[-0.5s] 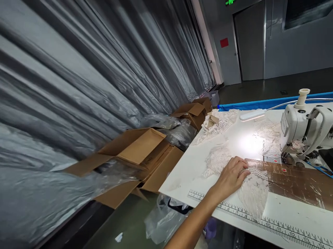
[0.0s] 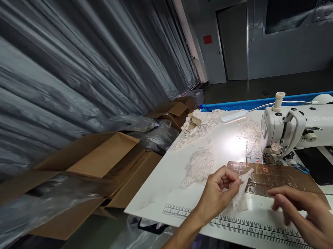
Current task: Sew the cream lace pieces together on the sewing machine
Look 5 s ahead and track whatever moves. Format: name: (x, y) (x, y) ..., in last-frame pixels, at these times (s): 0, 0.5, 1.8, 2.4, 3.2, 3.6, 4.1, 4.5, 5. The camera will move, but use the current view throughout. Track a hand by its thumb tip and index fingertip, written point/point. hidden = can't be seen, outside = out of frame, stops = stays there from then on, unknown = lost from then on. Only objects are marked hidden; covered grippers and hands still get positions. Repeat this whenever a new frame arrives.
cream lace piece: (240, 192) (259, 200) (253, 176) (252, 173) (252, 174) (252, 174) (251, 174) (249, 169) (249, 167)
left hand: (241, 181)/(236, 185) (252, 172)/(254, 172) (266, 177)/(265, 179) (265, 177)/(267, 179) (265, 179)/(267, 180) (266, 177)/(266, 171) (267, 178)/(266, 169) (261, 169)/(264, 165) (260, 168)/(264, 163)

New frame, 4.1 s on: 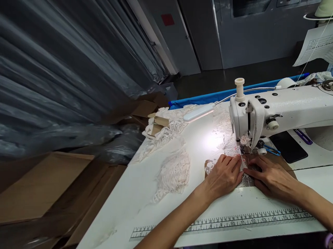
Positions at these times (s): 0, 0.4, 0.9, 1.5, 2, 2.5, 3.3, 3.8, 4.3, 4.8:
cream lace piece: (229, 169) (227, 164) (227, 162) (227, 160) (227, 159) (226, 158) (230, 152) (230, 150) stops
left hand: (244, 171)/(243, 161) (239, 163)/(241, 157) (238, 161)/(241, 155) (238, 162)/(242, 156) (238, 161)/(242, 155) (238, 160)/(240, 153) (235, 153)/(236, 152) (240, 156)/(242, 159) stops
right hand: (257, 176)/(245, 173) (254, 170)/(243, 167) (252, 170)/(241, 164) (253, 170)/(241, 164) (251, 170)/(241, 164) (251, 168)/(240, 163) (259, 158)/(254, 160) (256, 156)/(252, 158) stops

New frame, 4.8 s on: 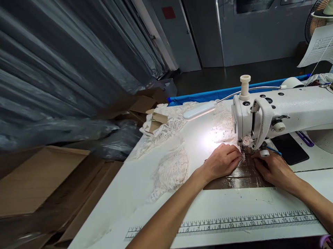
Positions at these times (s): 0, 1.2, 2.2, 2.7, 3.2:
cream lace piece: (230, 147) (229, 148) (228, 146) (226, 143) (225, 137)
right hand: (255, 158)/(252, 160) (254, 160)/(246, 156) (252, 165)/(243, 160) (251, 162)/(243, 158) (254, 156)/(251, 160)

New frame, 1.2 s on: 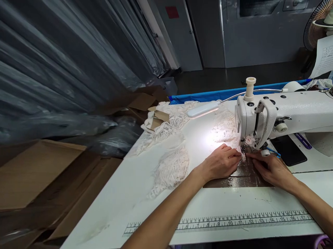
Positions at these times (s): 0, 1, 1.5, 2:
cream lace piece: (230, 147) (229, 146) (227, 143) (226, 137)
left hand: (239, 160)/(240, 161) (238, 162)/(239, 161) (237, 160)/(239, 160) (238, 159)/(239, 154)

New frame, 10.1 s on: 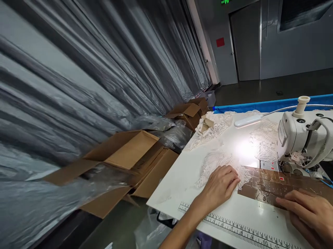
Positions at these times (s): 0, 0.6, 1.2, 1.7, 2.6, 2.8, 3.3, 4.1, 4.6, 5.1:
cream lace piece: (229, 170) (263, 195) (263, 197) (264, 194) (289, 198) (297, 211) (301, 194) (313, 207) (306, 197) (294, 188)
cream lace piece: hidden (215, 166) (233, 172) (216, 161) hidden hidden hidden hidden hidden hidden
left hand: (237, 178)/(238, 184) (244, 173)/(241, 170) (223, 166)/(228, 166) (218, 155)/(220, 149) (293, 187)/(278, 180) (294, 191)/(283, 181) (276, 179)/(280, 183) (296, 222)/(303, 218) (290, 207)/(296, 199) (278, 179)/(282, 174)

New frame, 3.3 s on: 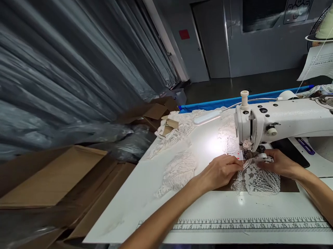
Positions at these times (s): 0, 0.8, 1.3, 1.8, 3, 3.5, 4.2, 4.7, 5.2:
cream lace piece: (258, 177) (266, 184) (262, 178) (250, 173) (231, 173) (233, 174) (230, 174) stops
left hand: (239, 169)/(243, 171) (254, 202)/(260, 196) (250, 190)/(256, 182) (238, 169)/(243, 163) (235, 155)/(235, 155) (235, 190)/(241, 176) (247, 187)/(246, 186) (241, 176)/(243, 178) (246, 183)/(247, 182)
right hand: (255, 164)/(254, 162) (254, 162)/(257, 166) (260, 164)/(263, 159) (247, 160)/(249, 164) (247, 185)/(239, 185) (256, 160)/(249, 161) (251, 168)/(244, 163) (258, 162)/(251, 164) (253, 171)/(243, 166)

